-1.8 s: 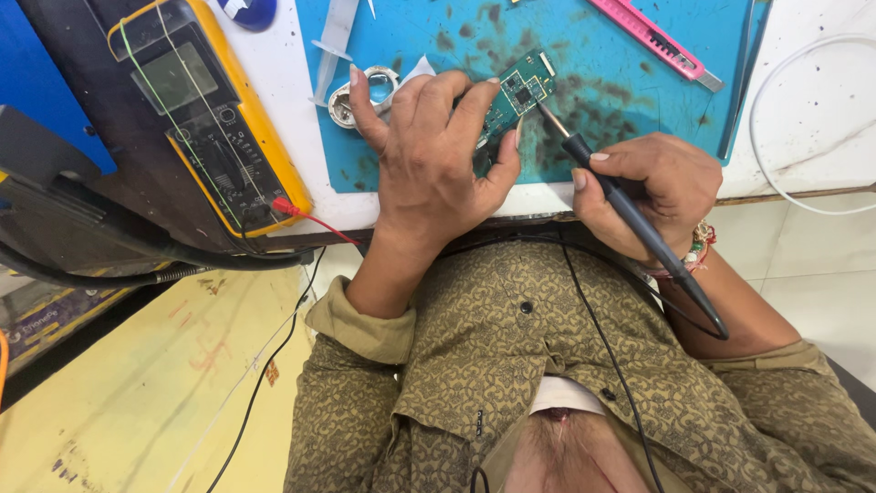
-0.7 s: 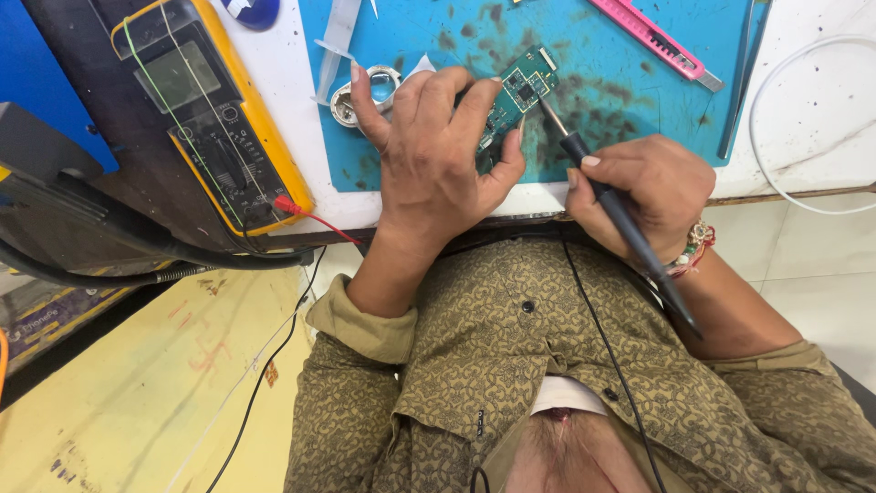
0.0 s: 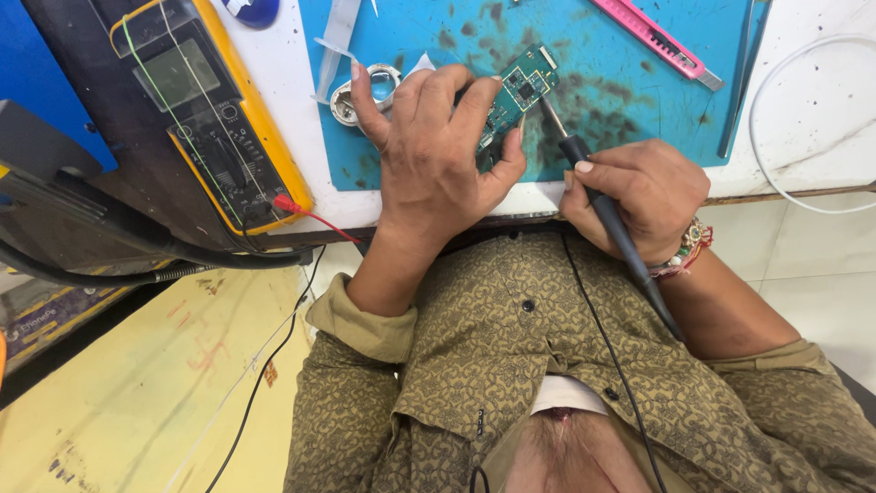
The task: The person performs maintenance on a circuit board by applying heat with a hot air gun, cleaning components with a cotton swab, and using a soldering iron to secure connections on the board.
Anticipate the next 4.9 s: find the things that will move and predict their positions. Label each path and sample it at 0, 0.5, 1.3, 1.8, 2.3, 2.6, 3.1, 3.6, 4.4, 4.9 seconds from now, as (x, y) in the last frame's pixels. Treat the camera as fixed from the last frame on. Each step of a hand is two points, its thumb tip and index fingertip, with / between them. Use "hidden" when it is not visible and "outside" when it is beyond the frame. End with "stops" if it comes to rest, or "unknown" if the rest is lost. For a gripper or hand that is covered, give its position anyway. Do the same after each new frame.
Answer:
black soldering iron: (606, 211) (614, 204) (633, 203) (629, 204) (644, 209) (619, 187) (613, 173) stops
green circuit board: (506, 103) (506, 102) (522, 76) stops
white magnifying loupe: (363, 95) (363, 95) (363, 95) (363, 95) (316, 94) (483, 123) (535, 115) stops
left hand: (520, 131)/(491, 82) (518, 132)/(490, 83) (489, 132)/(475, 80) (378, 118)/(342, 77) (363, 118)/(286, 83) (494, 157)/(455, 98) (537, 142)/(519, 83) (539, 142)/(519, 93) stops
right hand: (568, 171)/(586, 168) (572, 171)/(591, 163) (591, 166)/(618, 160) (593, 169)/(621, 158) (595, 176)/(612, 152) (582, 165)/(593, 141) (578, 174)/(587, 129) (579, 175)/(588, 131) (570, 189)/(583, 133) (568, 192)/(582, 134)

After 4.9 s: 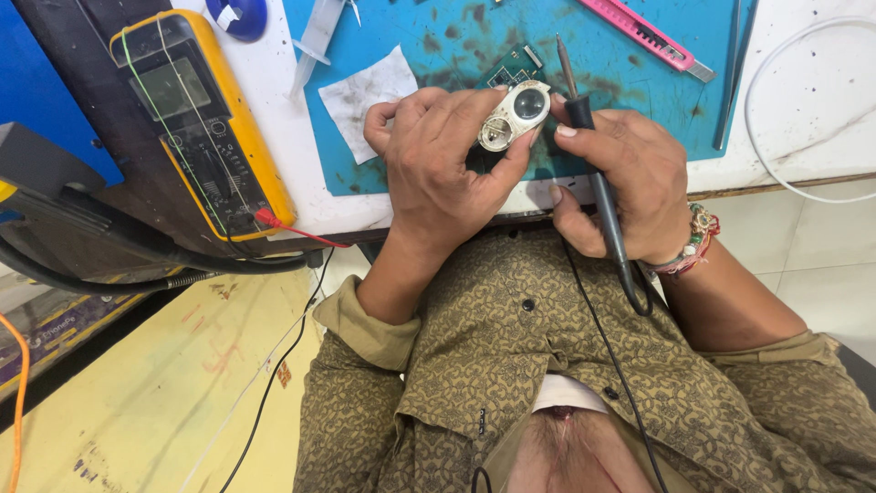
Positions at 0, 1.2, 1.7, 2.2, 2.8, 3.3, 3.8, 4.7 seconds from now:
black soldering iron: (595, 170) (628, 204) (634, 203) (627, 198) (629, 192) (614, 198) (600, 200) (583, 197)
green circuit board: (509, 73) (509, 73) (509, 73) (509, 73) (509, 73) (509, 73) (489, 100) (493, 100)
white magnifying loupe: (515, 115) (508, 117) (510, 119) (506, 118) (497, 116) (371, 64) (362, 83) (362, 83)
left hand: (527, 136)/(501, 95) (524, 137)/(496, 93) (527, 141)/(496, 95) (525, 139)/(494, 96) (515, 132)/(480, 91) (494, 131)/(453, 81) (502, 133)/(467, 91) (505, 129)/(468, 90)
right hand: (558, 187)/(565, 128) (575, 160)/(598, 145) (567, 157)/(589, 140) (563, 154)/(581, 138) (565, 148)/(584, 131) (556, 154)/(572, 137) (550, 160)/(561, 145) (555, 160)/(540, 141)

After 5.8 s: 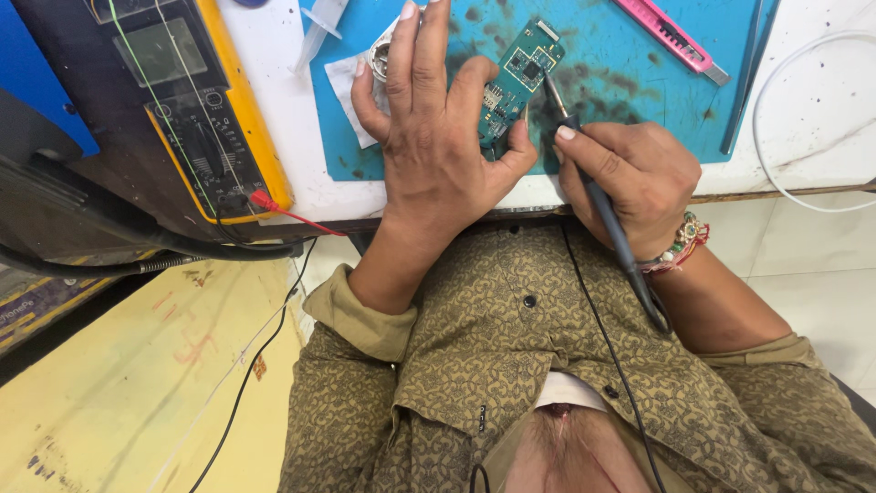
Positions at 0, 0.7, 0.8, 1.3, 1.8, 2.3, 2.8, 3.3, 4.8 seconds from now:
black soldering iron: (595, 190) (597, 191) (597, 191) (612, 193) (614, 193) (618, 193) (626, 197) (628, 188) (491, 305)
black and yellow hot air gun: (52, 181) (52, 181) (52, 181) (52, 181) (52, 181) (52, 181) (52, 181) (52, 181) (424, 172)
left hand: (524, 120)/(486, 74) (525, 119)/(488, 75) (525, 120)/(487, 76) (525, 121)/(488, 76) (525, 122)/(488, 78) (525, 122)/(487, 78) (523, 123)/(486, 76) (339, 219)/(280, 193) (414, 288)/(354, 201)
right hand: (566, 153)/(562, 131) (569, 155)/(564, 133) (570, 154)/(565, 133) (572, 150)/(579, 134) (570, 149)/(578, 130) (574, 149)/(578, 130) (579, 150)/(586, 134) (589, 143)/(603, 123) (421, 247)/(398, 232)

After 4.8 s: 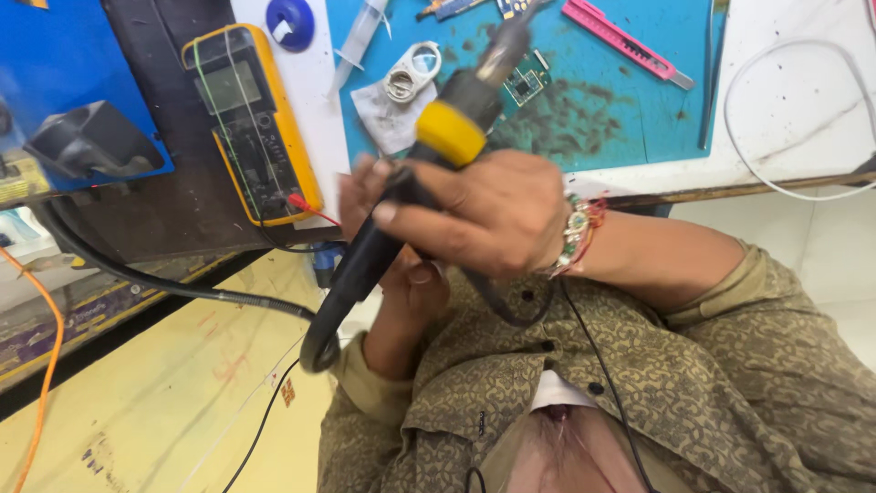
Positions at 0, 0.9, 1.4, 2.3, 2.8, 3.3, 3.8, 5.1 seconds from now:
black soldering iron: (472, 268) (619, 179) (606, 182) (602, 183) stops
black and yellow hot air gun: (424, 171) (387, 56) (371, 53) (381, 51) stops
left hand: (414, 262)/(368, 195) outside/(390, 8) outside/(403, 13) (413, 2)/(427, 27) (413, 3)/(433, 30) (416, 5)/(435, 41) (417, 5)/(435, 43) (410, 7)/(425, 27)
right hand: (417, 224)/(393, 201) (581, 146)/(595, 130) (565, 148)/(580, 134) (562, 148)/(576, 137) stops

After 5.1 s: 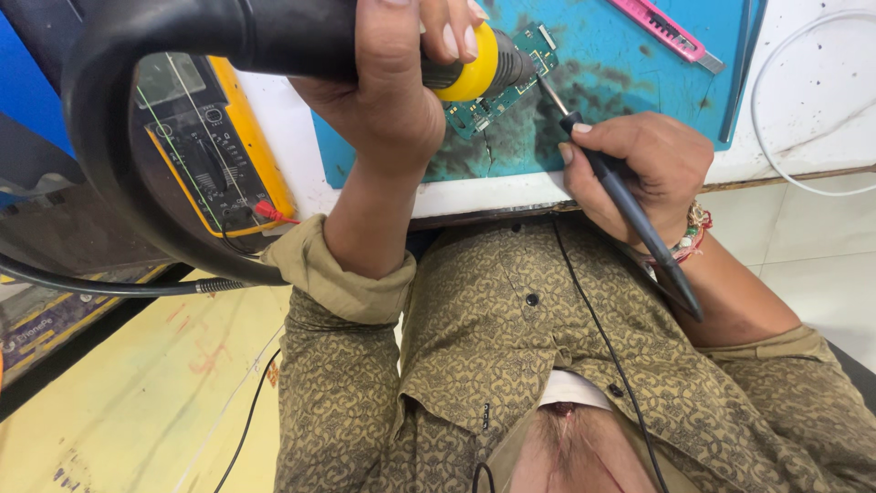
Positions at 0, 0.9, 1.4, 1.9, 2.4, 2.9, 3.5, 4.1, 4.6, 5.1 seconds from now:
black and yellow hot air gun: (356, 41) (356, 42) (357, 42) (356, 44) (355, 44) (357, 45) (356, 45) (364, 45) (372, 52) (369, 52)

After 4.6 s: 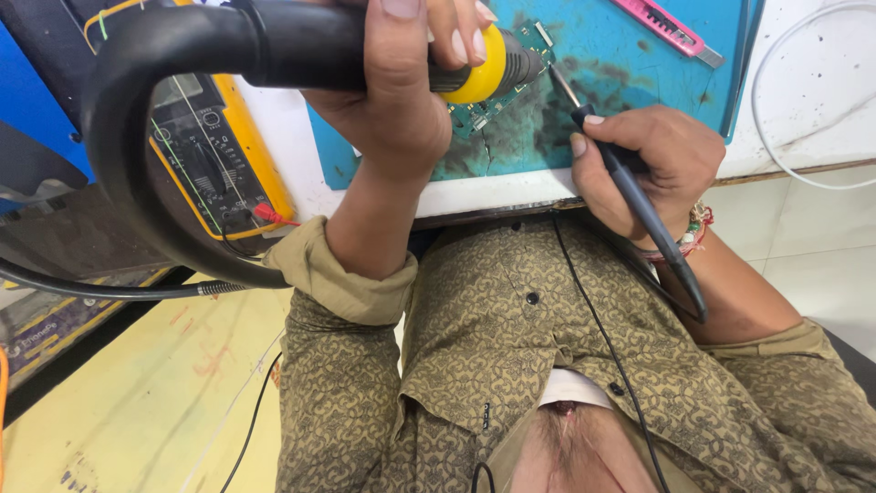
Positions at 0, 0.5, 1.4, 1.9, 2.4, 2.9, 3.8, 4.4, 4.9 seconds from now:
black and yellow hot air gun: (367, 52) (364, 53) (348, 46) stops
left hand: outside/(418, 16) outside/(402, 1) outside/(403, 9) outside/(401, 11) outside/(403, 13) outside/(407, 17) outside/(403, 11) outside/(401, 5) outside/(405, 12)
right hand: (582, 136)/(596, 126) (579, 136)/(595, 123) (566, 140)/(582, 126) stops

